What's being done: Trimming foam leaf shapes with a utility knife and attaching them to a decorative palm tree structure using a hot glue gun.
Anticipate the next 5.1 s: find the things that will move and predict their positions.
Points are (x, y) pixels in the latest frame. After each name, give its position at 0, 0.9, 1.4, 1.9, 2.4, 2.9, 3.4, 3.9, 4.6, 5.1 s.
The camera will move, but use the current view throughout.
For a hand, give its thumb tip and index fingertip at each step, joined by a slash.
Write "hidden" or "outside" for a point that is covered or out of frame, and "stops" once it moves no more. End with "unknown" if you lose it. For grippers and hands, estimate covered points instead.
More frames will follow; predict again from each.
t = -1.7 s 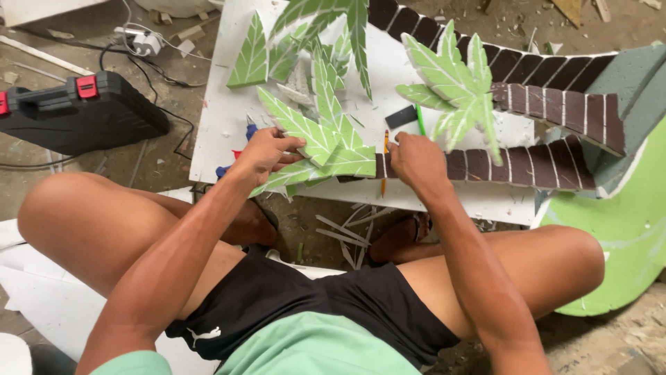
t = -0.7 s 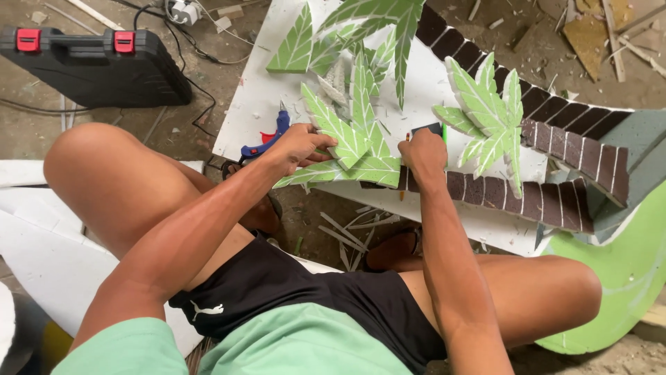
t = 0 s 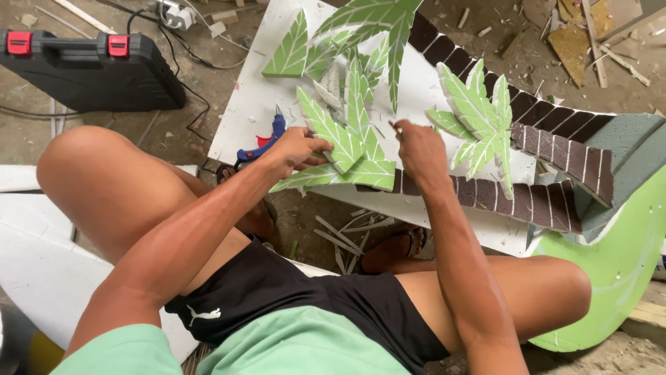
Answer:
single green foam leaf: (332, 132) (330, 142) (330, 139) (328, 141) (328, 139) (332, 141) (320, 126) (330, 133) (323, 129) (311, 91)
orange pencil: (396, 130) (403, 148) stops
green utility knife: (444, 141) (444, 141) (444, 141) (444, 141) (444, 141) (444, 141) (444, 141) (444, 141) (429, 131) (418, 124)
left hand: (330, 148)/(322, 144) (331, 151)/(318, 149) (329, 149)/(316, 145) (325, 150)/(315, 146) (328, 150)/(315, 146) (331, 150)/(320, 145) (335, 147)/(325, 143) (332, 145)/(323, 140) (323, 138)/(313, 134) (312, 104)/(306, 93)
right hand: (400, 135)/(396, 129) (248, 122)/(247, 117) (247, 121)/(245, 120) (240, 139)/(235, 135) (262, 140)/(256, 136) (239, 133)/(233, 132) (334, 102)/(339, 93) (406, 142)/(429, 140) (425, 145)/(438, 133) (418, 150)/(421, 140)

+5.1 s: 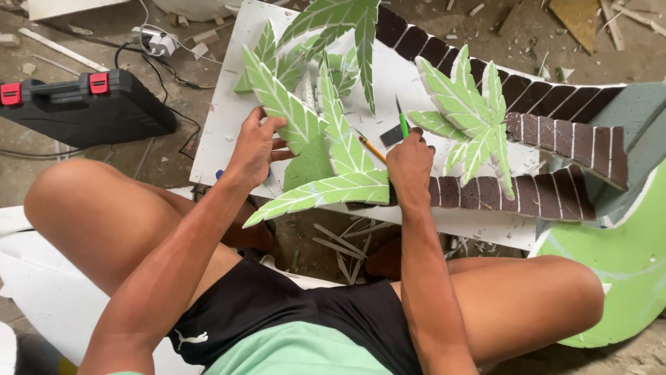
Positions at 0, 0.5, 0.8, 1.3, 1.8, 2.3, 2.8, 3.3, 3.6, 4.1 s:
single green foam leaf: (285, 106) (285, 82) (282, 74) (282, 77) (280, 77) (276, 77) (276, 73) (258, 70) (279, 119) (301, 144)
green utility knife: (403, 123) (388, 135) (339, 117) (318, 117) (315, 115) (310, 117) (305, 115) (359, 150) (419, 195) (389, 203)
left hand: (286, 119)/(282, 109) (298, 106)/(279, 87) (297, 101)/(279, 81) (292, 106)/(279, 81) (291, 106)/(278, 81) (287, 102)/(274, 76) (285, 96)/(272, 75) (275, 96)/(262, 76) (298, 139)/(280, 129) (309, 158)/(297, 153)
right hand: (405, 150)/(408, 139) (393, 145)/(390, 141) (355, 126)/(342, 127) (323, 129)/(330, 119) (318, 129)/(327, 123) (315, 129)/(322, 131) (309, 127)/(314, 130) (364, 164)/(364, 148) (407, 194)/(408, 203) (375, 204)/(382, 216)

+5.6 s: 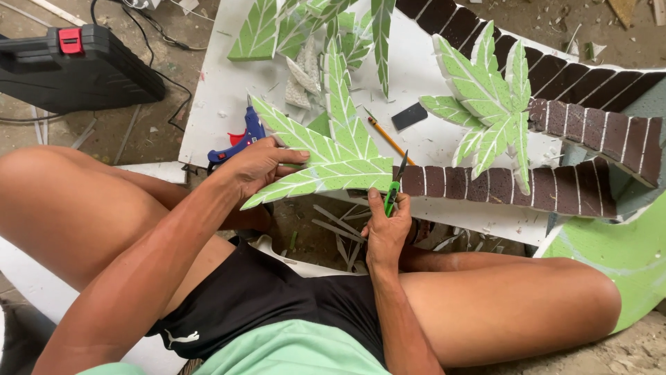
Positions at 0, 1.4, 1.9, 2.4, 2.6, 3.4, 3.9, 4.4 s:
single green foam leaf: (297, 135) (295, 130) (297, 123) (296, 124) (289, 115) (334, 54) (378, 71) (313, 47)
green foam leaf cluster with brown stub: (354, 170) (353, 167) (350, 167) (351, 165) (351, 159) (374, 114) (391, 113) (344, 111)
green utility knife: (393, 193) (393, 189) (391, 187) (392, 185) (398, 179) (436, 153) (429, 154) (407, 138)
left hand: (303, 158)/(300, 148) (305, 161)/(316, 155) (310, 152)/(314, 155) (312, 149)/(314, 152) (311, 134)/(320, 143) (349, 72)/(362, 93) (371, 71)/(383, 87) (322, 133)/(329, 96)
right hand: (375, 187)/(382, 198) (374, 183)/(383, 194) (372, 182)/(382, 192) (372, 180)/(382, 190) (377, 176)/(394, 178) (422, 136)/(422, 132) (421, 132)/(416, 135) (382, 130)/(392, 127)

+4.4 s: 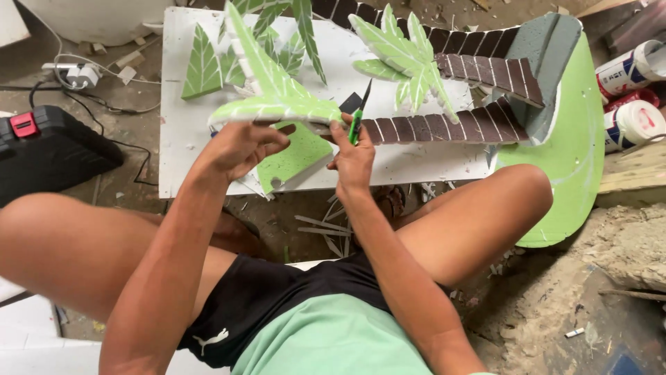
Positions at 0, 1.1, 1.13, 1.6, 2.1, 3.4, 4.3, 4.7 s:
single green foam leaf: (255, 68) (245, 30) (248, 28) outside (273, 25) (307, 69) (338, 75) (337, 74)
green foam leaf cluster with brown stub: (297, 109) (292, 110) (294, 110) (279, 96) (272, 115) (280, 141) (320, 142) (296, 130)
green utility knife: (356, 122) (357, 140) (361, 137) (379, 117) (342, 11) (641, 53) (518, 107) (576, 59)
foam palm tree structure: (479, 72) (479, 72) (479, 72) (479, 72) (479, 72) (479, 72) (545, 62) (577, 21)
left hand: (284, 137)/(280, 107) (258, 99)/(258, 91) (259, 100)/(260, 91) (238, 64)/(238, 41) (244, 84)/(249, 62) (261, 90)/(266, 83) (297, 97)/(296, 107) (294, 84)/(292, 94)
right hand: (333, 121)/(341, 118) (366, 144)/(367, 132) (369, 143)/(370, 132) (379, 124)/(383, 117) (310, 24)/(323, 12) (618, 38)/(613, 47) (509, 101)/(518, 100) (565, 52)/(582, 48)

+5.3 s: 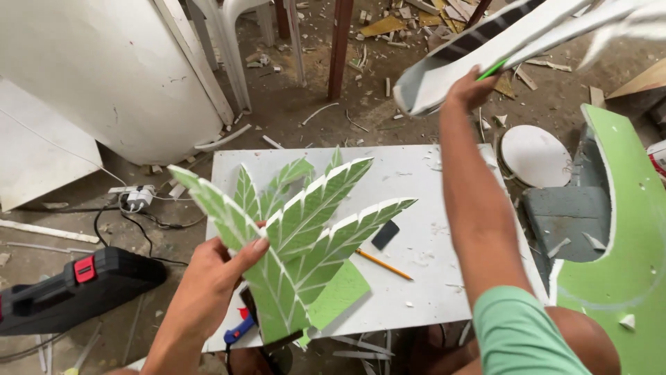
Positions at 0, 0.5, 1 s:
single green foam leaf: (315, 208) (259, 214) (274, 206)
green foam leaf cluster with brown stub: (281, 292) (261, 286) (268, 282)
green utility knife: (491, 70) (388, 106) (364, 106)
foam palm tree structure: (510, 42) (444, 58) (409, 56)
left hand: (259, 247)/(265, 240) (194, 271)/(199, 249) (203, 270)/(211, 247)
right hand: (481, 68)/(504, 62) (382, 106)/(396, 104) (356, 106)/(366, 106)

